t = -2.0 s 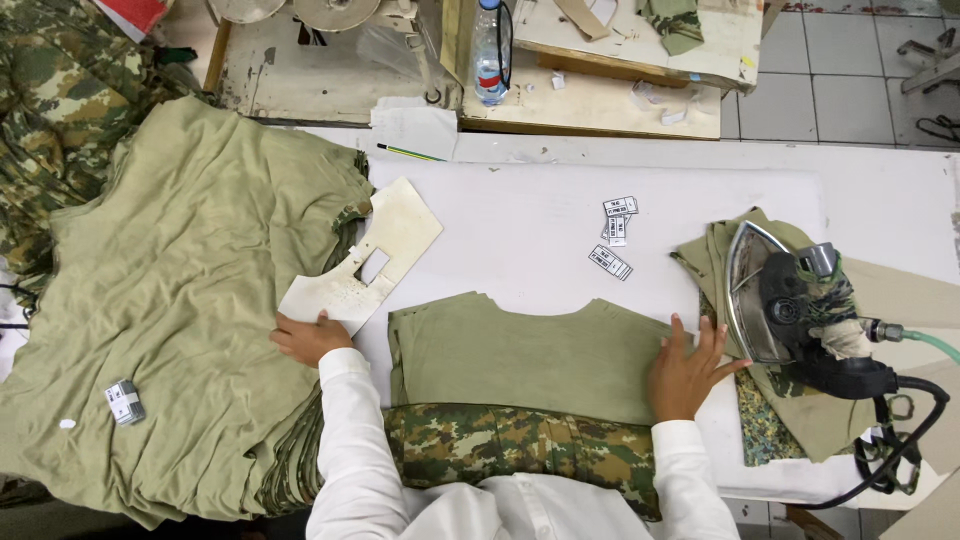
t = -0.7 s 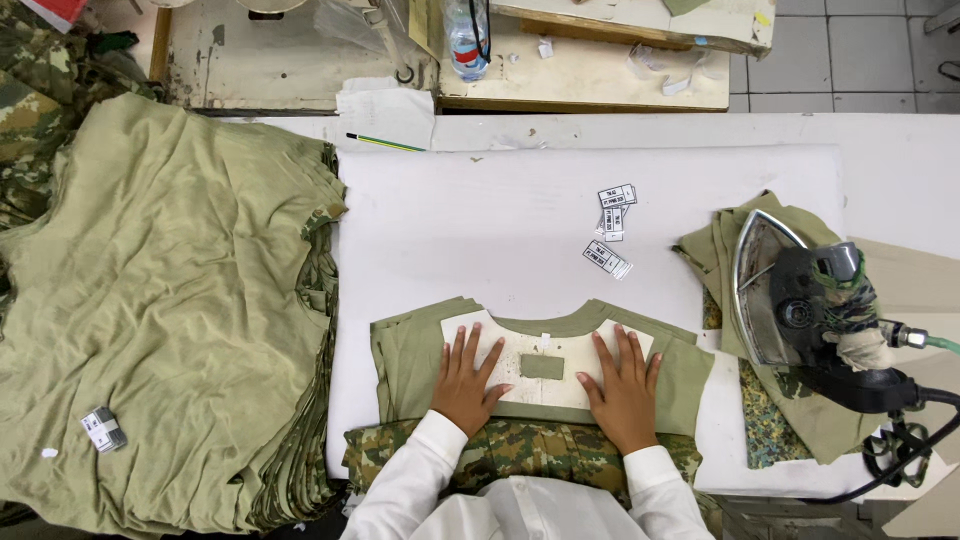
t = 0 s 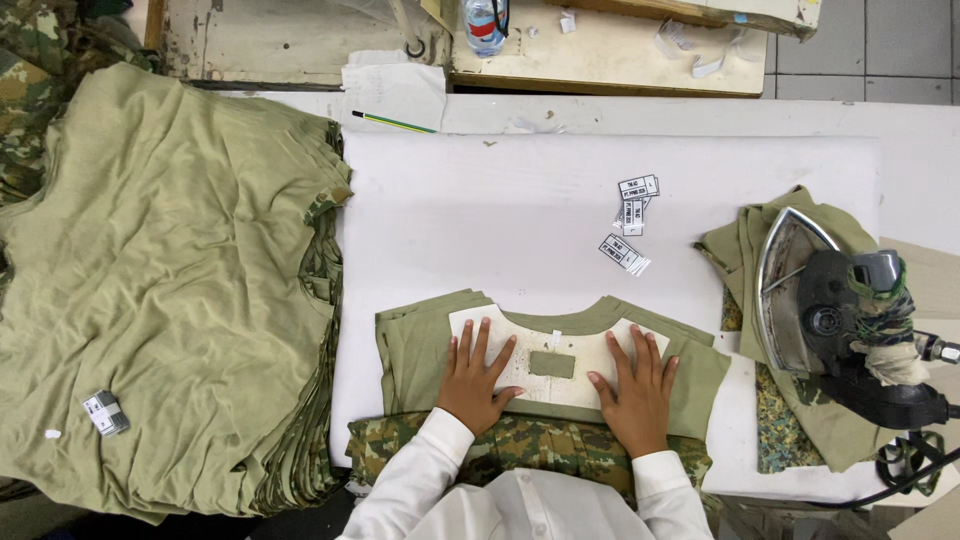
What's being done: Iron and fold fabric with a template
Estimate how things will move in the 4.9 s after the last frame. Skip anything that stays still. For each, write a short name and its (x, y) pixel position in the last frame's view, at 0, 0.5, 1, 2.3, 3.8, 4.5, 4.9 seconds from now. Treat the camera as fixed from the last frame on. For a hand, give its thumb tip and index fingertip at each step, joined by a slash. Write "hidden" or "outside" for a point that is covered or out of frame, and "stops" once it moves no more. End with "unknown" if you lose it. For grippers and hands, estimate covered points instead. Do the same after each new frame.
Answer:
small white printed label: hidden hidden hidden hidden (616, 249) (553, 367) (550, 366)
left hand: (526, 388)/(515, 336) (526, 388)/(515, 337) (525, 388)/(516, 336) (523, 392)/(518, 337) (522, 401)/(517, 343) (522, 402)/(533, 357) (523, 400)/(538, 363)
right hand: (592, 375)/(609, 337) (593, 373)/(610, 334) (591, 374)/(610, 334) (591, 375)/(608, 337) (627, 261)/(631, 260) (561, 396)/(558, 378) (560, 392)/(557, 370)

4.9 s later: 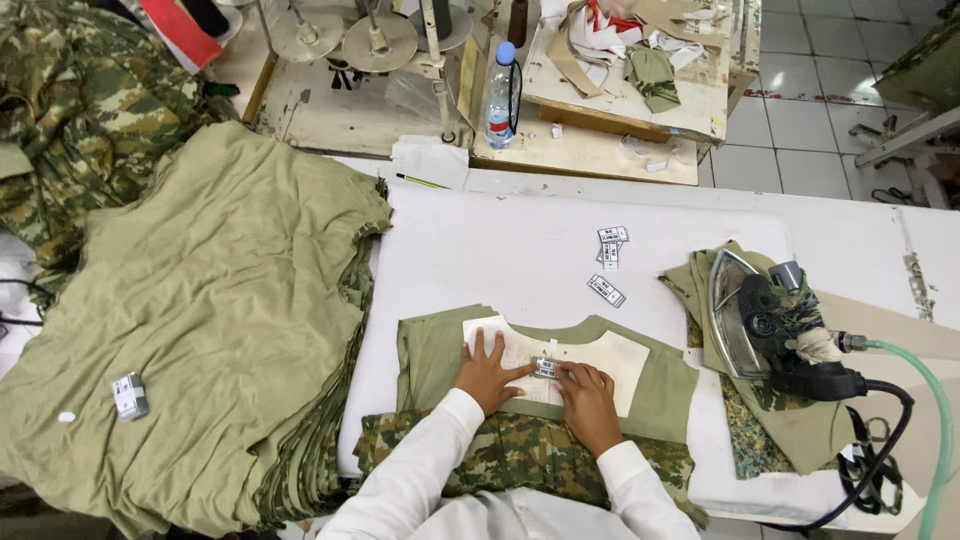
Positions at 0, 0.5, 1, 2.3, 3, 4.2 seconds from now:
cream neckline template with window: (554, 360) (553, 361) (549, 363) (517, 356) (427, 296) (337, 292)
steam iron with green hose: (771, 324) (759, 319) (644, 353) (566, 370) (679, 353) (748, 313)
green and camouflage fabric panel: (525, 453) (525, 453) (525, 453) (525, 453) (525, 453) (544, 446)
left hand: (525, 392)/(538, 360) (523, 390)/(535, 359) (523, 392)/(534, 363) (482, 337)/(455, 308) (369, 324)/(322, 306) (532, 445)/(534, 428)
right hand: (557, 387)/(554, 368) (757, 300)/(807, 261) (658, 348)/(673, 321) (559, 341)/(580, 341) (692, 336)/(711, 323) (578, 457)/(604, 435)

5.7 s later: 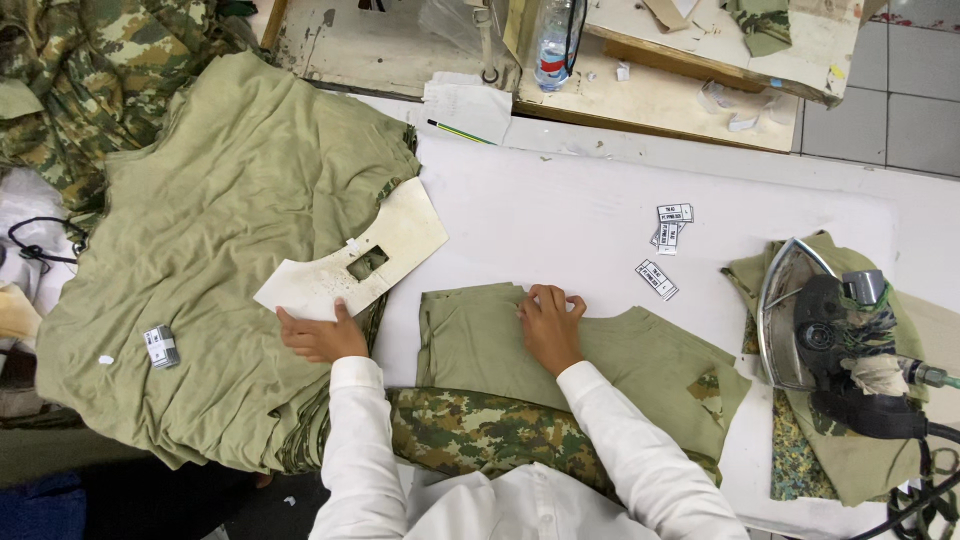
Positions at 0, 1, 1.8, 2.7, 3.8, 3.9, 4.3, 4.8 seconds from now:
cream neckline template with window: (358, 256) (571, 360) (578, 354) (581, 356) stops
green and camouflage fabric panel: (578, 375) (575, 324) stops
left hand: (342, 304)/(278, 310) (515, 358)/(481, 327) (539, 373)/(538, 333) (541, 376)/(545, 338) stops
right hand: (522, 312)/(525, 313) (667, 388)/(674, 353) (620, 375)/(631, 341) (620, 373)/(633, 345) (618, 370)/(631, 343) (619, 370)/(632, 343) (619, 370)/(631, 343) (649, 288)/(665, 274)

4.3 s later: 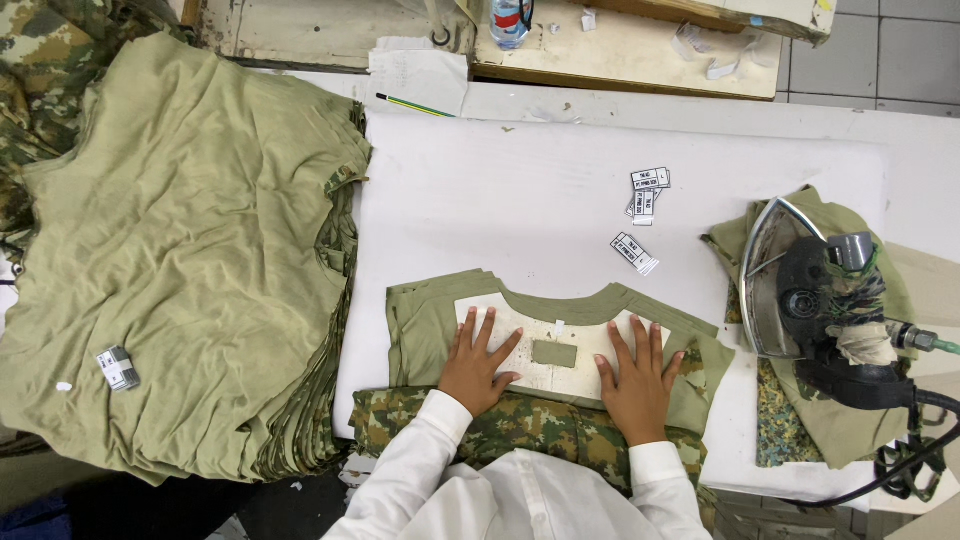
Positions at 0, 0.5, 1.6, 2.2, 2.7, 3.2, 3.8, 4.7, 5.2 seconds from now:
cream neckline template with window: (557, 349) (557, 351) (555, 346) (558, 349) (555, 356) (524, 351) (522, 351) (513, 350) (501, 343)
steam iron with green hose: (811, 297) (811, 297) (811, 297) (811, 297) (795, 291) (607, 363) (593, 374) (563, 363) (566, 366)
small white printed label: hidden (628, 251) (536, 356) (548, 360) stops
left hand: (522, 374)/(521, 330) (522, 377)/(520, 333) (516, 385)/(527, 348) (516, 386)/(534, 352) (508, 384)/(537, 351) (515, 389)/(533, 354) (513, 391)/(532, 356) (508, 367)/(500, 315) (476, 342)/(435, 301)
right hand: (599, 357)/(610, 327) (626, 267)/(642, 250) (542, 370)/(542, 360) (551, 376)/(554, 358) (813, 298)/(855, 279) (617, 381)/(638, 344) (585, 374)/(620, 353) (561, 345)/(596, 347) (562, 348)/(603, 350)

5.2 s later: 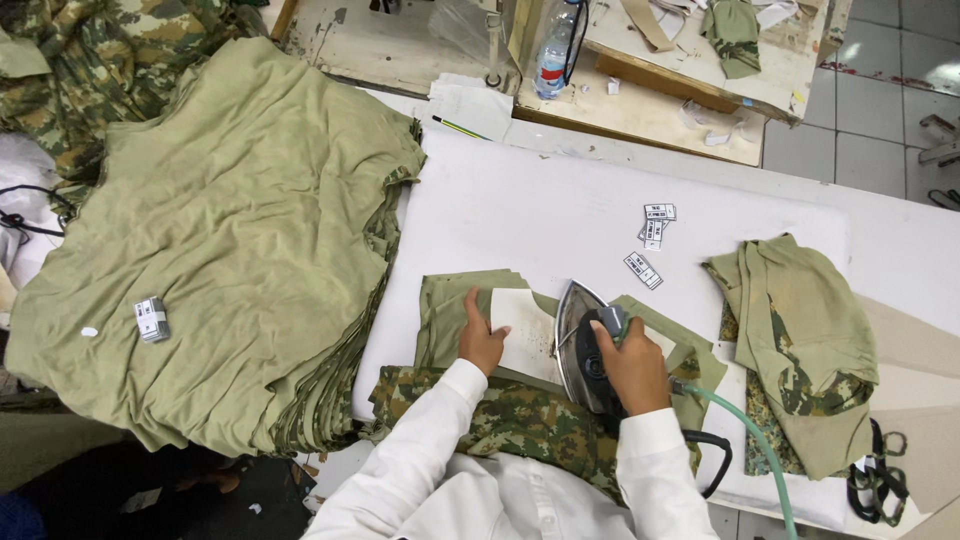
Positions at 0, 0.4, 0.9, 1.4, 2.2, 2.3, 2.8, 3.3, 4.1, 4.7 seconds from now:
cream neckline template with window: (528, 333) (426, 232) (400, 217) stops
steam iron with green hose: (591, 351) (781, 337) (804, 323) stops
green and camouflage fabric panel: (533, 422) (533, 422) (559, 429) (553, 424) (560, 404) (571, 392) (570, 351) (569, 351) (557, 340) (577, 311)
left hand: (507, 328)/(473, 289) (380, 271)/(330, 260) (543, 456)/(545, 442) (521, 434)/(550, 419) (479, 377)/(496, 363) (467, 344)/(483, 335) (549, 335)/(559, 315) (508, 309)/(516, 273) (631, 377)/(650, 342) (430, 279)/(409, 248)
right hand: (594, 327)/(626, 337) (806, 333)/(827, 327) (625, 439)/(643, 437) (591, 474)/(609, 458) (656, 442)/(653, 412) (697, 426)/(681, 398) (644, 338)/(645, 323) (662, 335)/(677, 316) (717, 390)/(726, 380) (631, 354)/(656, 325)

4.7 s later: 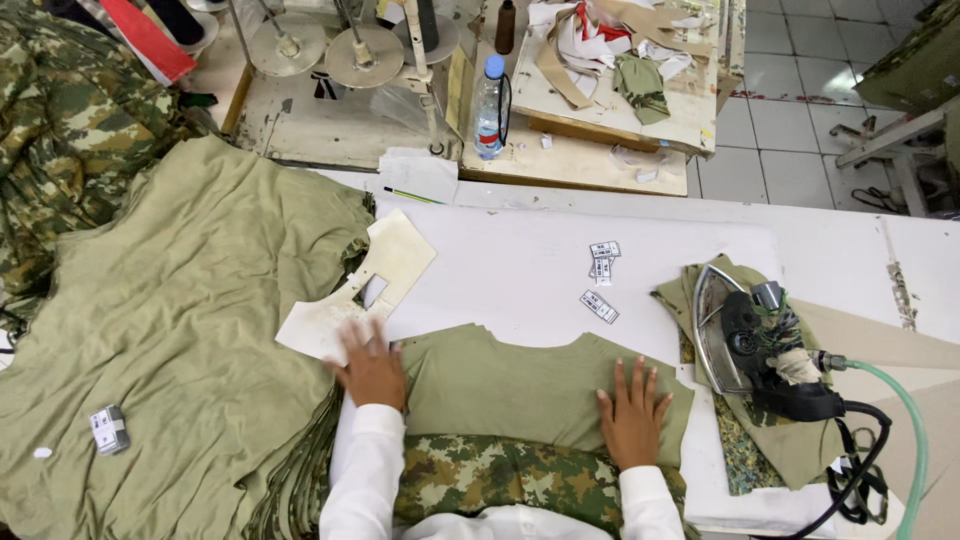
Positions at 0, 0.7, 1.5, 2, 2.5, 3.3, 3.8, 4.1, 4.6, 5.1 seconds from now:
cream neckline template with window: (362, 288) (396, 264) (547, 389) stops
left hand: (397, 345)/(373, 317) (394, 308)/(381, 277) (474, 372)/(459, 352) (510, 410)/(500, 370) (512, 406)/(500, 364) (511, 407)/(499, 365) (511, 406)/(500, 365) (510, 407)/(500, 364) (511, 414)/(505, 371) (509, 420)/(503, 373)
right hand: (600, 392)/(620, 360) (603, 399)/(635, 375) (576, 397)/(597, 366) (573, 398)/(593, 368) (572, 397)/(594, 368) (572, 395)/(594, 367) (573, 396)/(594, 368) (574, 395)/(595, 368) (573, 396)/(593, 368) (596, 314)/(599, 304)

